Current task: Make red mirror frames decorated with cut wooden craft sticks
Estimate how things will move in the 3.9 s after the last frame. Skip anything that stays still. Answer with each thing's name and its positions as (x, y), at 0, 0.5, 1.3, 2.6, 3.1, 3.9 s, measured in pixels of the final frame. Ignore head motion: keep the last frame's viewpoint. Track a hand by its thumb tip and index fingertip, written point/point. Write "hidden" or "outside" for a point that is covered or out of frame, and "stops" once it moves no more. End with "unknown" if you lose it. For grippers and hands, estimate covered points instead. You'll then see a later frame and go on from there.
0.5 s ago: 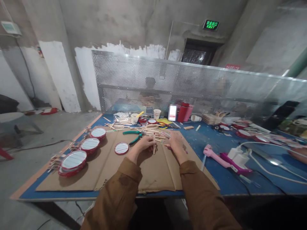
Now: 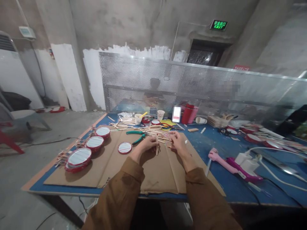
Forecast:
slim pink and silver craft knife: (173, 135) (173, 139) (167, 140) (167, 140) stops
right hand: (170, 134)/(169, 133) (166, 134)/(166, 137) (162, 136)/(161, 137) (162, 137)/(162, 139) stops

